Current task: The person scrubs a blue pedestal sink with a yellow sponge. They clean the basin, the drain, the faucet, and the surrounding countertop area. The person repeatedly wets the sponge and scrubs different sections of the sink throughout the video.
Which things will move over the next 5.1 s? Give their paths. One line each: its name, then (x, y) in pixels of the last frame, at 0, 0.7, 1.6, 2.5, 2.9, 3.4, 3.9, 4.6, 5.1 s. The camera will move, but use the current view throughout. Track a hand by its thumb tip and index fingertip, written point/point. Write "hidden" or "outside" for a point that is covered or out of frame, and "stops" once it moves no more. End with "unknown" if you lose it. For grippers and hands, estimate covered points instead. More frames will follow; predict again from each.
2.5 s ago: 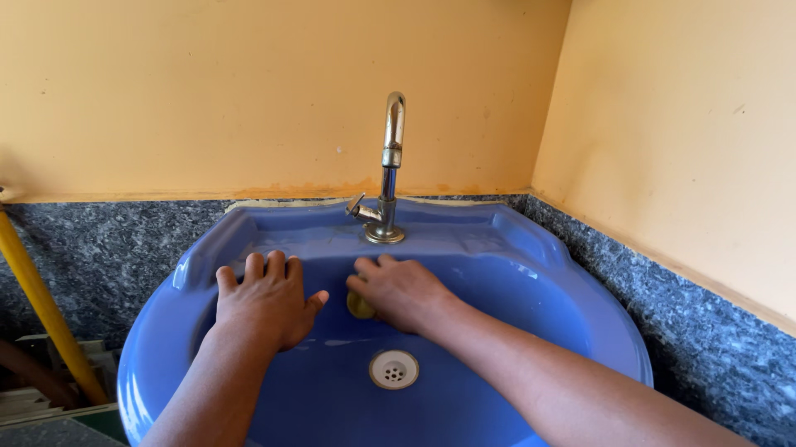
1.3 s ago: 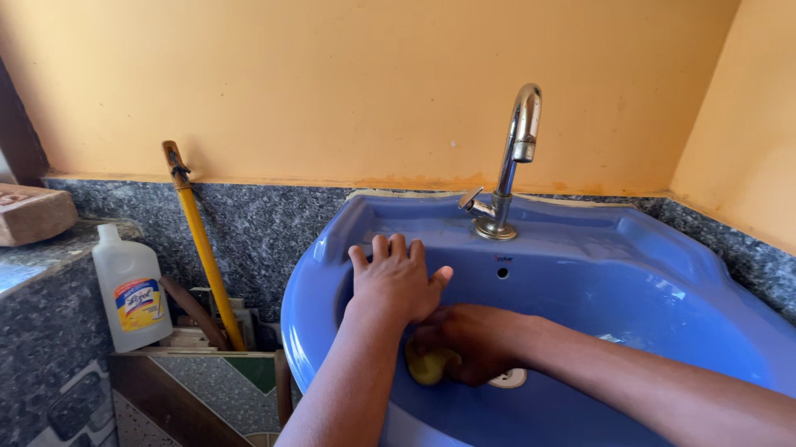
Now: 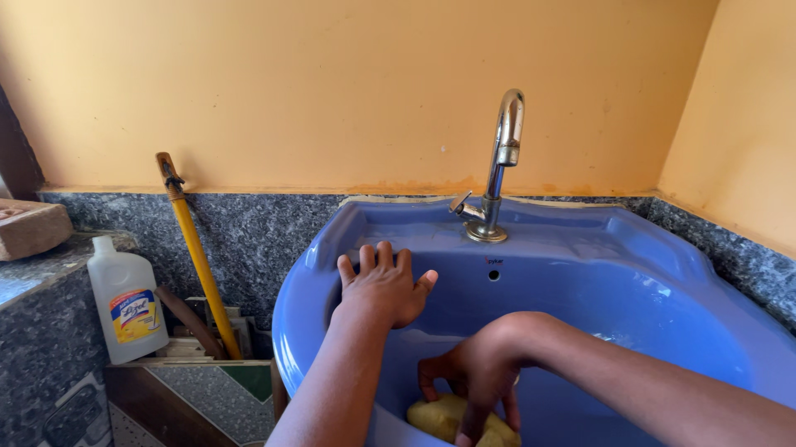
yellow sponge: (458, 423) (449, 251) (472, 256) (547, 243) (497, 250) (501, 251) (538, 240) (495, 253) (551, 243)
left hand: (432, 273)/(403, 255) (433, 273)/(400, 250) (424, 283)/(416, 239) (438, 278)/(424, 244) (440, 277)/(421, 239) (442, 278)/(423, 243) (444, 276)/(423, 242) (446, 272)/(417, 254) (444, 270)/(418, 254)
right hand: (461, 446)/(437, 401) (465, 284)/(454, 242) (491, 278)/(476, 243) (559, 250)/(546, 236) (484, 269)/(491, 245) (489, 267)/(490, 248) (525, 252)/(528, 239) (486, 270)/(488, 254) (542, 251)/(546, 243)

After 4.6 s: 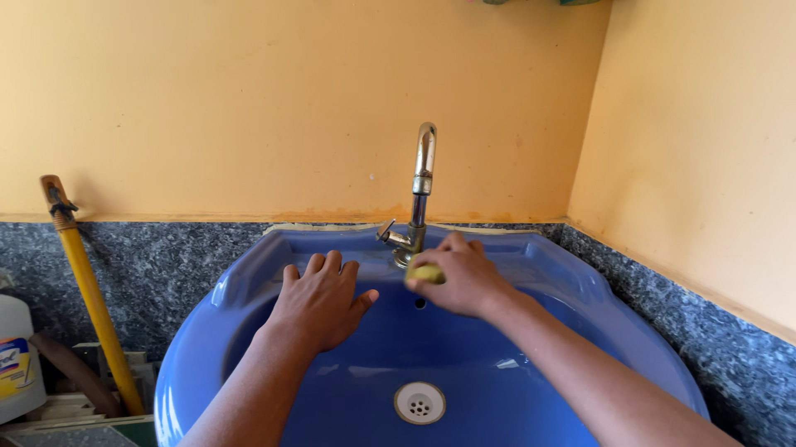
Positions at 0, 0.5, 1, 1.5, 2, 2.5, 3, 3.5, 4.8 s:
yellow sponge: (425, 273) (478, 261) (432, 285) (412, 423) (446, 399) (483, 415) (519, 406) (525, 411) (581, 377)
left hand: (375, 294)/(347, 277) (373, 292)/(347, 277) (373, 315)/(363, 282) (374, 388)/(377, 353) (372, 396)/(381, 362) (380, 396)/(390, 359) (390, 393)/(409, 353) (394, 388)/(414, 347) (392, 388)/(395, 358)
right hand: (417, 291)/(419, 274) (470, 270)/(475, 261) (428, 306)/(427, 281) (384, 425)/(386, 392) (420, 390)/(428, 354) (475, 436)/(454, 382) (527, 427)/(502, 390) (540, 423)/(514, 395) (581, 392)/(578, 367)

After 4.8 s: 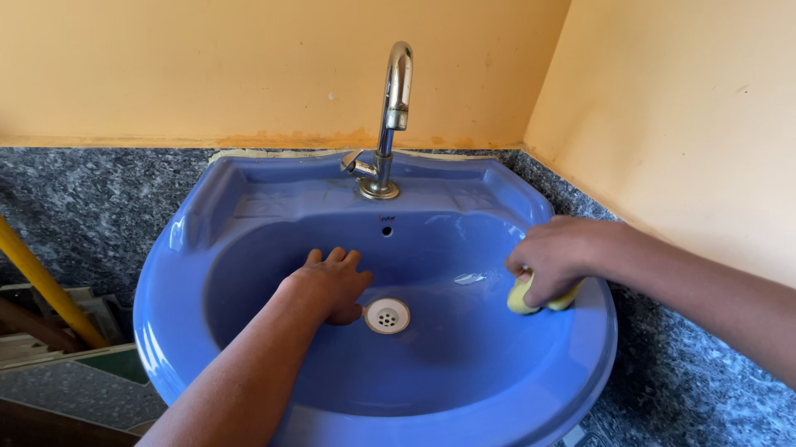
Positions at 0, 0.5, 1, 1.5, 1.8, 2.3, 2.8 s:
yellow sponge: (539, 294) (430, 391) (395, 408) (376, 345) (296, 382) (276, 333) (319, 245)
left hand: (362, 316)/(364, 288) (358, 311)/(350, 292) (340, 316)/(326, 292) (329, 300)/(314, 295) (331, 257)/(318, 253) (324, 236)/(308, 222) (321, 200)/(298, 199)
right hand: (538, 307)/(536, 286) (396, 391)/(421, 381) (370, 389)/(411, 393) (353, 328)/(358, 314) (293, 395)/(272, 356) (298, 351)/(270, 314) (332, 240)/(319, 224)

